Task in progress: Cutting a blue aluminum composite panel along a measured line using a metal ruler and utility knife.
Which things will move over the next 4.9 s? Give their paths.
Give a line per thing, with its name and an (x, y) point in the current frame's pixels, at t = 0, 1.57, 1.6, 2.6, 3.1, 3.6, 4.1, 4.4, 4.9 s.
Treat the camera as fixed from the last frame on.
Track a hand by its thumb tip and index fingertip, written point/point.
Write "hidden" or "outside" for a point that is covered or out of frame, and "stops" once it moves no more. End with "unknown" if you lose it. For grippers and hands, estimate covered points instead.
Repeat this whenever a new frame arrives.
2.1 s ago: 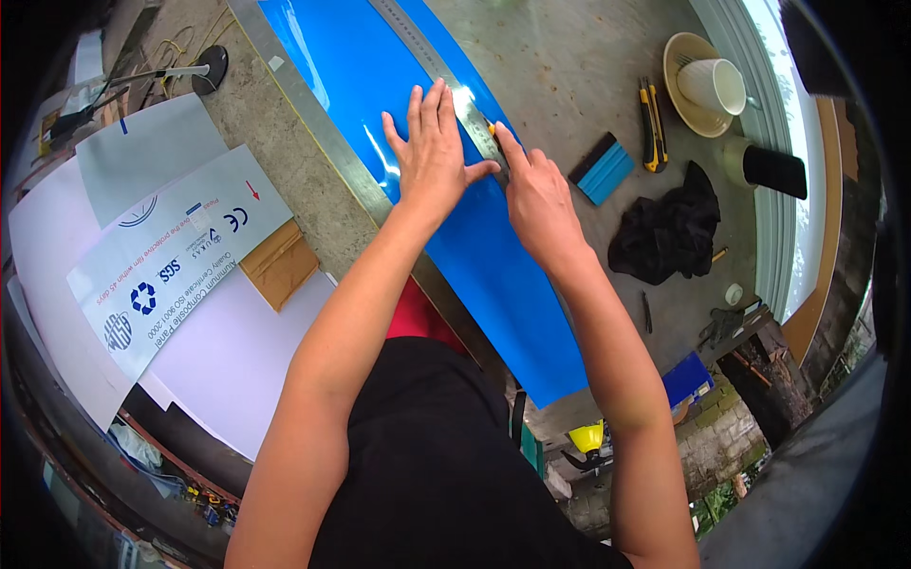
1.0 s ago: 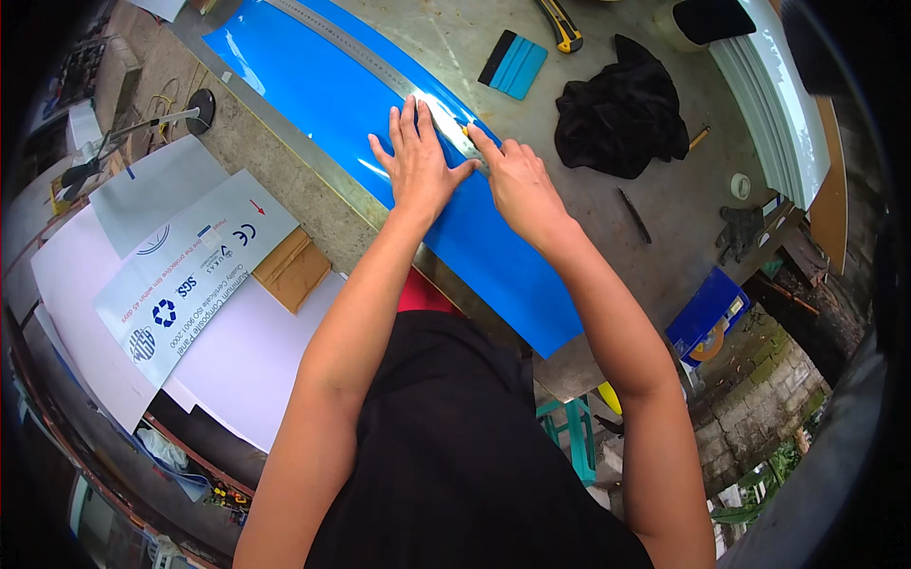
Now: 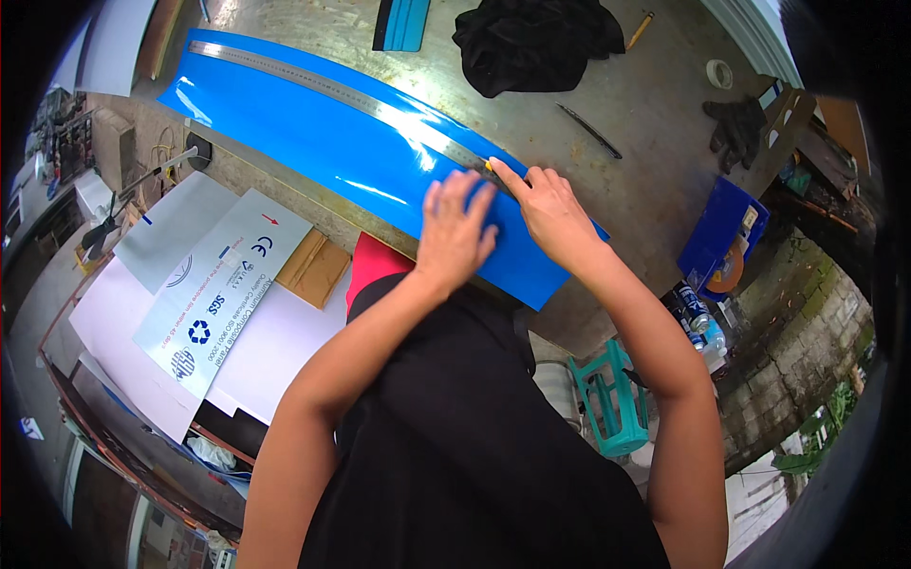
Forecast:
long metal ruler: (346, 95) (410, 127) (411, 127) (413, 130) (413, 130) (411, 128) (363, 130) (323, 140) (338, 149)
yellow and black utility knife: (492, 168) (590, 242) (591, 243) (607, 251) (604, 248) (601, 242) (591, 316) (578, 316) (571, 281)
left hand: (493, 231)/(492, 187) (507, 262)/(535, 216) (506, 261)/(535, 216) (505, 259)/(534, 214) (454, 209)/(446, 162) (417, 168)/(386, 145) (359, 110)/(366, 103) (342, 136)/(340, 136) (340, 146)/(342, 141)
right hand: (531, 201)/(498, 160) (618, 271)/(593, 234) (620, 273)/(595, 237) (627, 280)/(608, 245) (598, 264)/(614, 251) (602, 262)/(612, 250) (582, 328)/(591, 321) (563, 324)/(572, 319) (557, 291)/(565, 287)

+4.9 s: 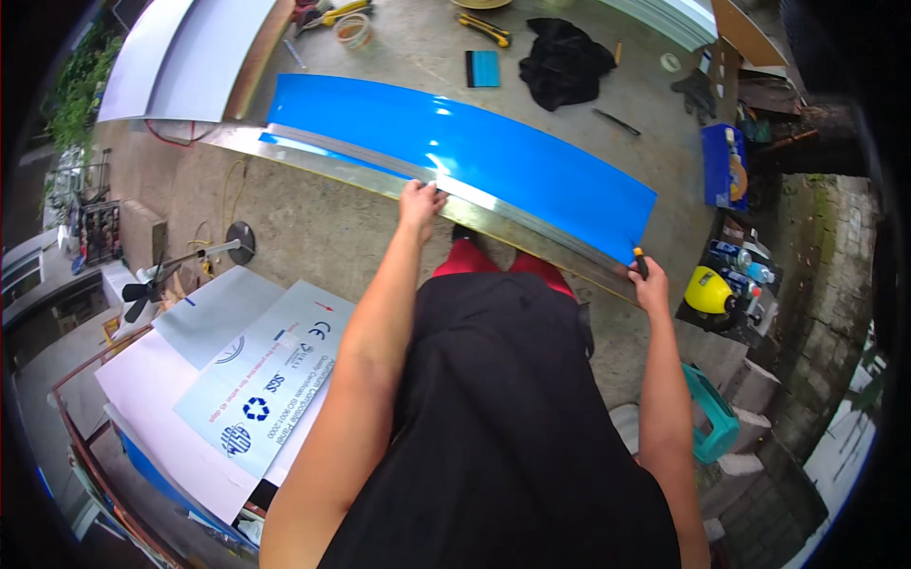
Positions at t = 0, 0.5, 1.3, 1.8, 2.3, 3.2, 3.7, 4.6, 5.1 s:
long metal ruler: (434, 178) (462, 196) (488, 208) (484, 204) (485, 205) (476, 205) (475, 206) (476, 207) (460, 202)
left hand: (432, 180)/(430, 179) (421, 181)/(406, 181) (473, 215)/(456, 181) (480, 213)/(457, 182) stops

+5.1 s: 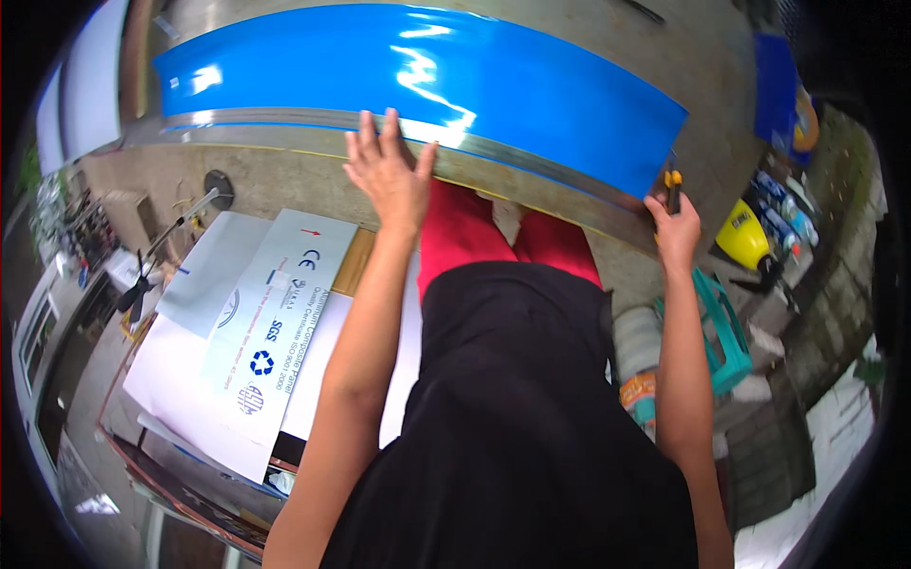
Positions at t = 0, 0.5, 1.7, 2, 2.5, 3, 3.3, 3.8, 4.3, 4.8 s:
long metal ruler: (403, 128) (328, 111) (348, 97) (346, 100) (390, 95) (346, 100) (348, 99) (342, 99) (350, 108) (428, 126)
yellow and black utility knife: (673, 186) (688, 201) (702, 206) (702, 207) (703, 208) (705, 208) (706, 208) (701, 206) (697, 207) (671, 181)
left hand: (434, 145)/(392, 111) (301, 113)/(262, 105) (320, 110)/(291, 94) (319, 112)/(289, 98) unknown
right hand: (648, 199)/(661, 200) (670, 205)/(680, 211) (683, 208)/(692, 208) (681, 209)/(691, 208) (682, 212)/(692, 208) (682, 215)/(693, 204) (682, 214)/(693, 207) (679, 210)/(690, 205) (676, 210)/(688, 202) (645, 193)/(661, 198)

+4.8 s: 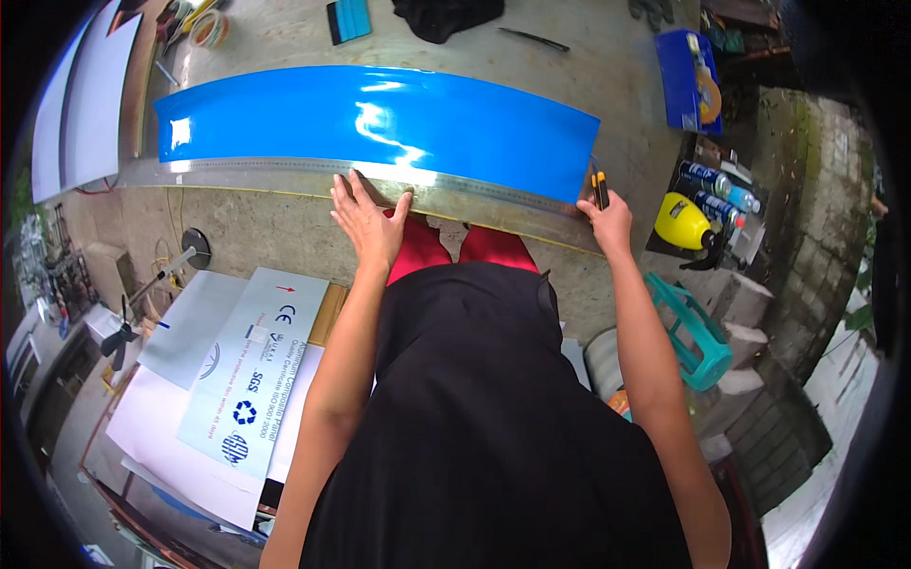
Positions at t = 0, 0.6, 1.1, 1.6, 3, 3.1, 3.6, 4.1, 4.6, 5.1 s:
long metal ruler: (382, 171) (385, 172) (383, 172) (383, 171) (312, 165) (302, 166) (293, 163) (299, 161) stops
yellow and black utility knife: (599, 188) (591, 183) (592, 184) (593, 183) (620, 199) (622, 200) (638, 206) stops
right hand: (578, 204)/(593, 205) (570, 201)/(586, 204) (572, 200)/(587, 203) (571, 200)/(587, 204) (601, 208)/(613, 209) (603, 209)/(614, 210) (619, 216)/(629, 208) stops

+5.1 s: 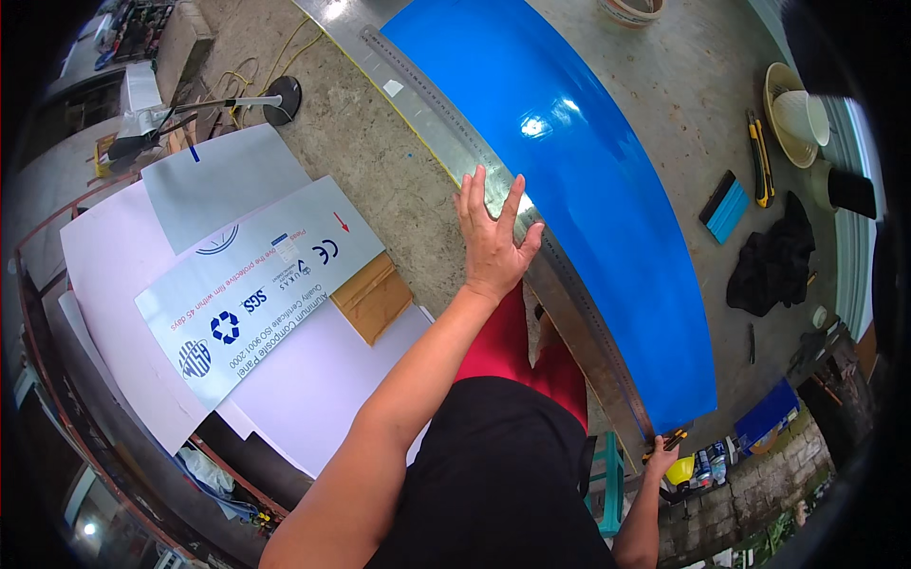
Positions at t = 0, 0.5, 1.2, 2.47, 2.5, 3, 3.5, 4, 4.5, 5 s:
long metal ruler: (522, 205) (524, 204) (523, 204) (541, 219) (539, 220) (518, 193) (499, 173) (499, 179) (505, 188) (503, 186)
yellow and black utility knife: (672, 440) (672, 441) (672, 439) (676, 449) (677, 449) (672, 368) (503, 126) (443, 83) stops
right hand: (655, 436)/(669, 432) (656, 435)/(670, 431) (656, 436)/(669, 433) (663, 440)/(670, 443) (664, 441)/(670, 445) (654, 383)/(671, 363) (519, 167)/(508, 104) (467, 120)/(444, 68) stops

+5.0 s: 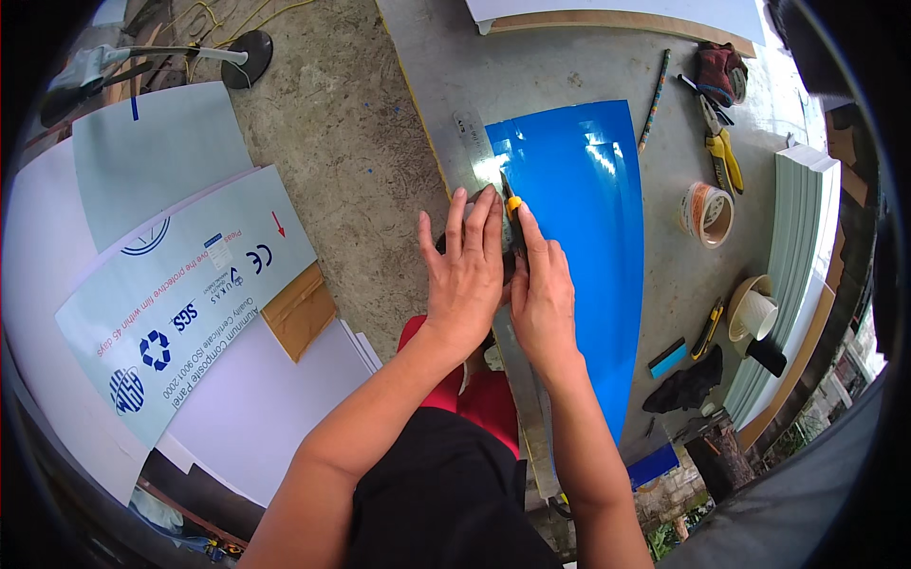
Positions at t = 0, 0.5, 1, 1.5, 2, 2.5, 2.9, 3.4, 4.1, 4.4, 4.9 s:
long metal ruler: (527, 330) (527, 330) (528, 329) (526, 328) (529, 328) (535, 344) (538, 351) (539, 342) (535, 349) stops
yellow and black utility knife: (515, 218) (517, 217) (516, 217) (513, 215) (517, 221) (539, 298) (542, 331) (541, 324) (553, 374) (552, 392) (551, 390)
left hand: (501, 259)/(494, 201) (503, 259)/(495, 201) (507, 271)/(497, 199) (500, 263)/(494, 197) (509, 269)/(495, 194) (513, 265)/(492, 182) (515, 257)/(488, 174) (528, 357)/(528, 313) (529, 343)/(518, 294) (525, 335)/(514, 287) (536, 394)/(529, 364)
right hand: (526, 264)/(526, 206) (525, 264)/(526, 206) (524, 269)/(528, 205) (525, 273)/(526, 204) (523, 284)/(529, 213) (546, 345)/(549, 293) (547, 372)/(554, 329) (545, 363)/(550, 324) (556, 402)/(560, 374) (556, 419)/(559, 395) (551, 413)/(555, 390)

